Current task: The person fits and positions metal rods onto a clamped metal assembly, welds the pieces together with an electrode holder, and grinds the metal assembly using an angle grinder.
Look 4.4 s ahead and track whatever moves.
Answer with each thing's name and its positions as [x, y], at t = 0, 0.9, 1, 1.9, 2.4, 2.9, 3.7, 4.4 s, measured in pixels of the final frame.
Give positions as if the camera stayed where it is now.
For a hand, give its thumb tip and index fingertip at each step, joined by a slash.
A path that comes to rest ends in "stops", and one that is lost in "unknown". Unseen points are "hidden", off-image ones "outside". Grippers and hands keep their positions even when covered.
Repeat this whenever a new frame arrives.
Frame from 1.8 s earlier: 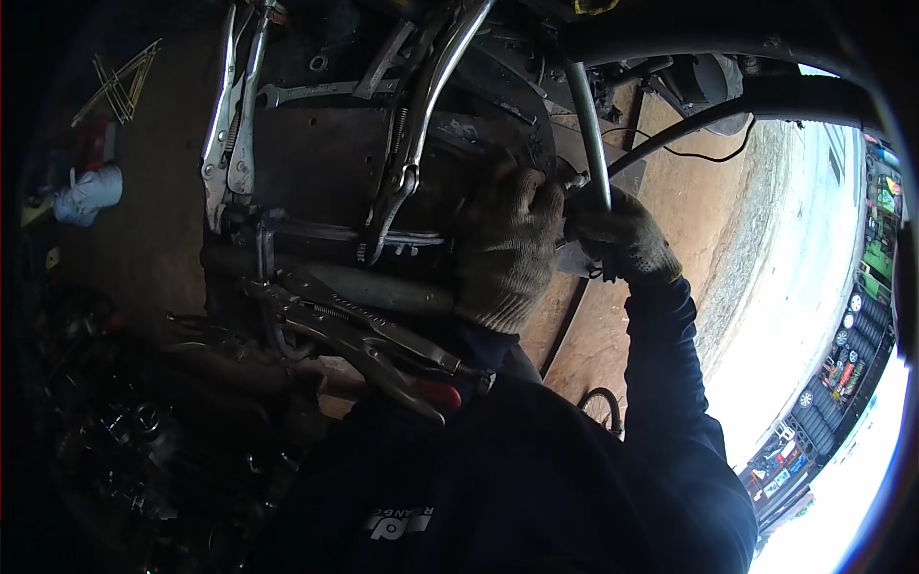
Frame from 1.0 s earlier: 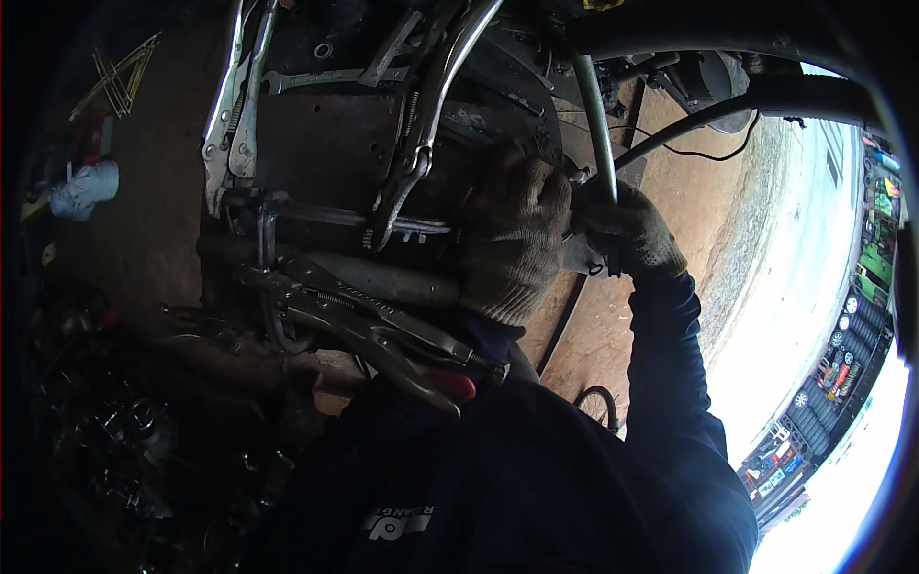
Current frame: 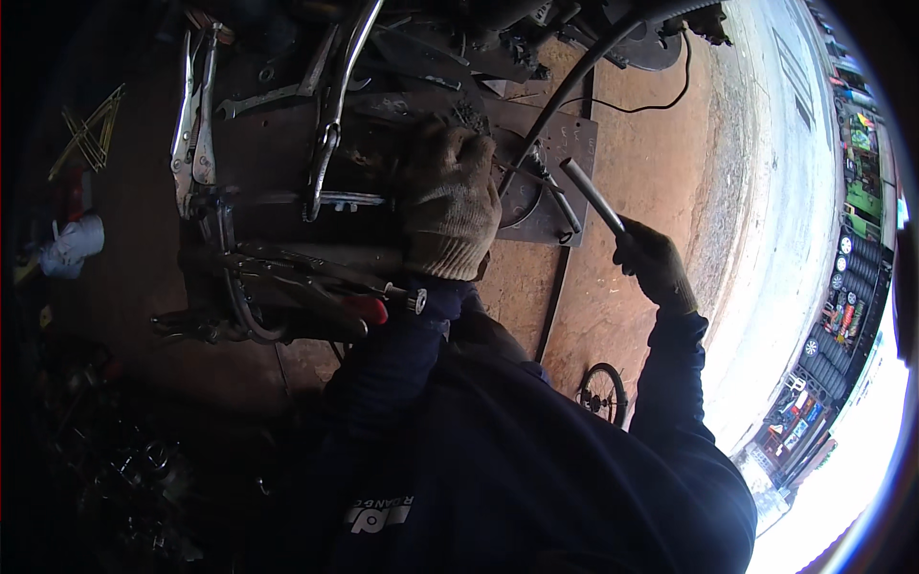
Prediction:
short silver metal pipe: [603, 210] [648, 253] [650, 255] [562, 327] [553, 324] [520, 318] [543, 320] [516, 320]
left hand: [481, 167]/[490, 147] [549, 232]/[579, 190] [546, 235]/[588, 192] [512, 251]/[528, 232] [514, 244]/[528, 229] [514, 240]/[524, 235] [505, 243]/[521, 237] [497, 239]/[510, 234]
right hand: [620, 234]/[612, 218] [667, 279]/[652, 272] [668, 279]/[650, 272] [567, 361]/[550, 332] [566, 358]/[537, 331] [528, 355]/[515, 323] [552, 347]/[527, 341] [524, 353]/[503, 336]

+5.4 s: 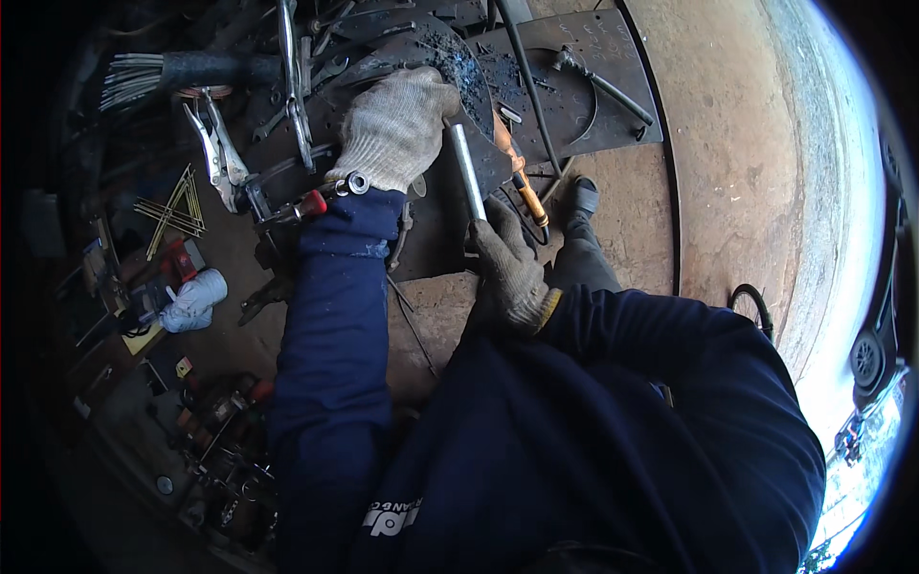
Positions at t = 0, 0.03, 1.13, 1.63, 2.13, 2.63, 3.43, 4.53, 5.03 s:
left hand: [431, 113]/[443, 108] [431, 113]/[443, 108] [418, 122]/[431, 121] [414, 129]/[426, 128] [420, 126]/[434, 125] [426, 123]/[442, 121] [424, 121]/[438, 118] stops
right hand: [474, 223]/[484, 203] [473, 222]/[483, 204] [452, 226]/[465, 206] [448, 223]/[459, 210] [454, 222]/[465, 211] [476, 216]/[465, 234] [455, 223]/[468, 211] [441, 222]/[445, 220] [438, 222]/[457, 225]

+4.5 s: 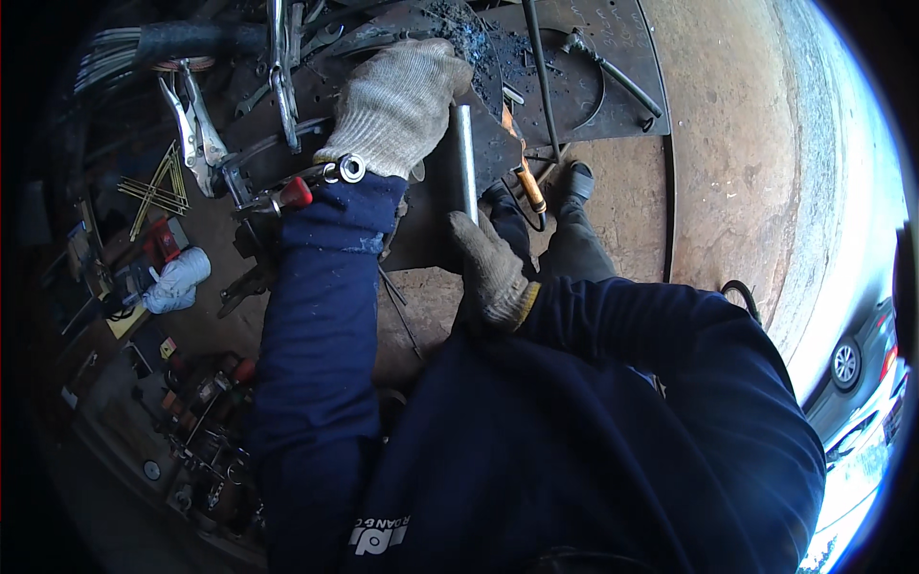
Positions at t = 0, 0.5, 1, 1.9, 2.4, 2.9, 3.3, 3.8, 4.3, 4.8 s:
short silver metal pipe: [468, 189] [469, 191] [464, 193] [572, 226] [608, 87] [606, 70] [627, 132] stops
curved thin steel rod: hidden hidden hidden [497, 126] [522, 71] [644, 206] [609, 362] [650, 409] [619, 541] outside
curved thin steel rod: hidden hidden hidden hidden [502, 66] [477, 219] [457, 343] [440, 447] [605, 545] outside
left hand: [437, 91]/[452, 87] [442, 91]/[454, 87] [438, 93]/[450, 89] [459, 88]/[481, 76] [592, 141]/[547, 117] [645, 305]/[629, 293] [574, 456]/[546, 446] [490, 478]/[480, 469] [606, 556]/[593, 535] outside
right hand: [450, 216]/[449, 211] [446, 216]/[462, 216] [441, 220]/[457, 218] [602, 288]/[584, 249] [649, 124]/[649, 107] [650, 115]/[644, 88] [631, 374]/[595, 353] [629, 460]/[602, 425] [610, 554]/[592, 529] outside/[575, 570]

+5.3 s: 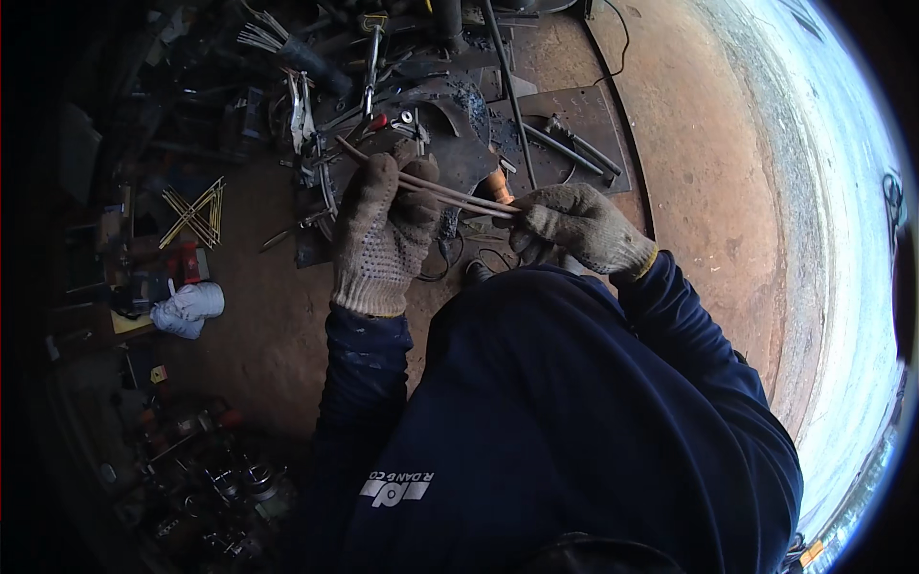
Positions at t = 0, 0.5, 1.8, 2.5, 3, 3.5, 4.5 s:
curved thin steel rod: [431, 187] [460, 162] [480, 152] [520, 156] [506, 153] [476, 163] [459, 195]
curved thin steel rod: [429, 194] [458, 169] [479, 159] [518, 163] [504, 161] [473, 170] [457, 204]
left hand: [375, 167]/[406, 150] [418, 153]/[441, 131] [417, 127]/[439, 124] [430, 118]/[459, 120] [431, 127]/[457, 125] [418, 174]/[438, 143] [389, 188]/[419, 171]
right hand: [531, 215]/[512, 217] [554, 213]/[535, 212] [571, 190]/[555, 194] [619, 176]/[581, 191] [595, 190]/[580, 204] [576, 209]/[563, 217] [555, 233]/[544, 238]

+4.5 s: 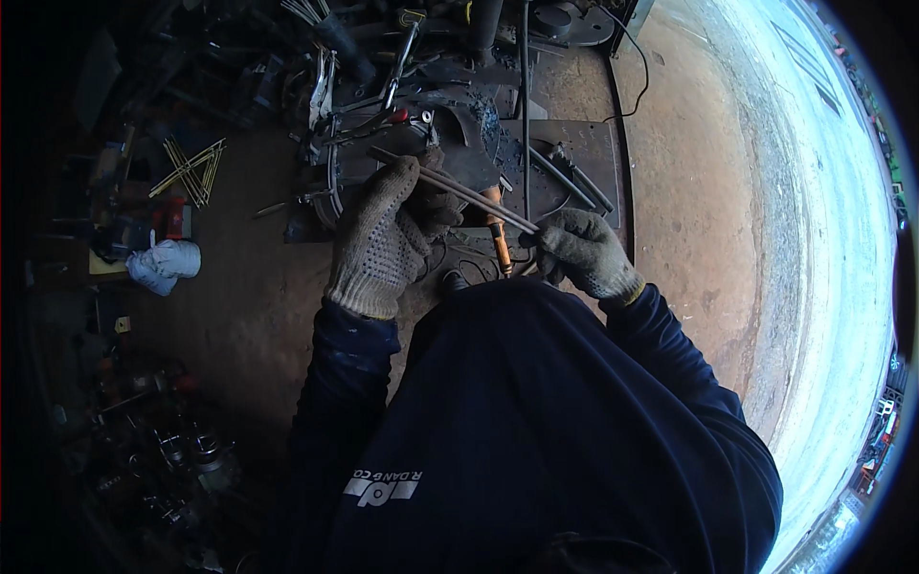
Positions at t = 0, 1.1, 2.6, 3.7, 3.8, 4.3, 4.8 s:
curved thin steel rod: [459, 185] [443, 161] [499, 113] [456, 97] [454, 94] [461, 90] [463, 98]
curved thin steel rod: [457, 192] [435, 162] [367, 168] [461, 124] [462, 112] [473, 104] [470, 102]
left hand: [397, 165]/[427, 156] [427, 157]/[430, 145] [369, 157]/[375, 153] [459, 128]/[458, 124] [462, 118]/[462, 115] [471, 108]/[471, 107] [467, 107]/[466, 102]
right hand: [542, 235]/[530, 239] [517, 226]/[513, 226] [528, 160]/[528, 160] [467, 127]/[463, 111] [468, 128]/[466, 109] [468, 120]/[472, 109] [470, 125]/[475, 121]

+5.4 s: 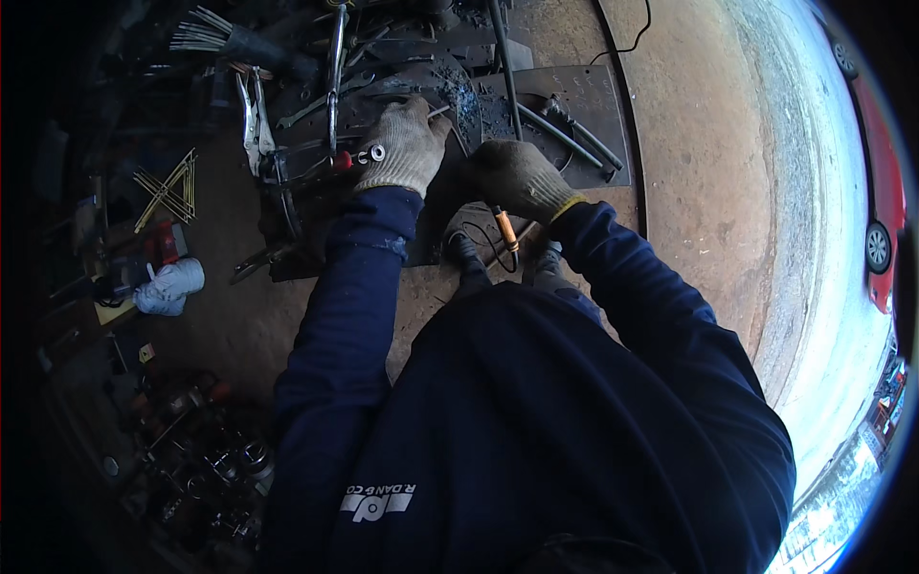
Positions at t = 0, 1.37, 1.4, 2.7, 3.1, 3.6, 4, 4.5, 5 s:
short silver metal pipe: [561, 136] [561, 136] [561, 136] [561, 136] [567, 129] [562, 137] [575, 127] [537, 236] [542, 233]
curved thin steel rod: [458, 138] [405, 72] [406, 73] [446, 73] [486, 103] [501, 99] [509, 98] [481, 119] [462, 102]
curved thin steel rod: [429, 115] [426, 77] [427, 77] [467, 88] [482, 90] [497, 92] [504, 91] [479, 107] [492, 148]
left hand: [449, 117]/[428, 109] [423, 83]/[410, 76] [423, 83]/[411, 76] [471, 91]/[460, 82] [477, 92]/[476, 85] [493, 94]/[494, 86] [500, 92]/[501, 84] [475, 113]/[472, 101] [475, 139]/[490, 133]
right hand: [473, 171]/[479, 170] [433, 119]/[438, 123] [434, 119]/[438, 123] [473, 122]/[479, 126] [583, 115]/[587, 112] [594, 119]/[596, 117] [592, 127]/[596, 126] [553, 242]/[555, 225] [553, 261]/[560, 241]

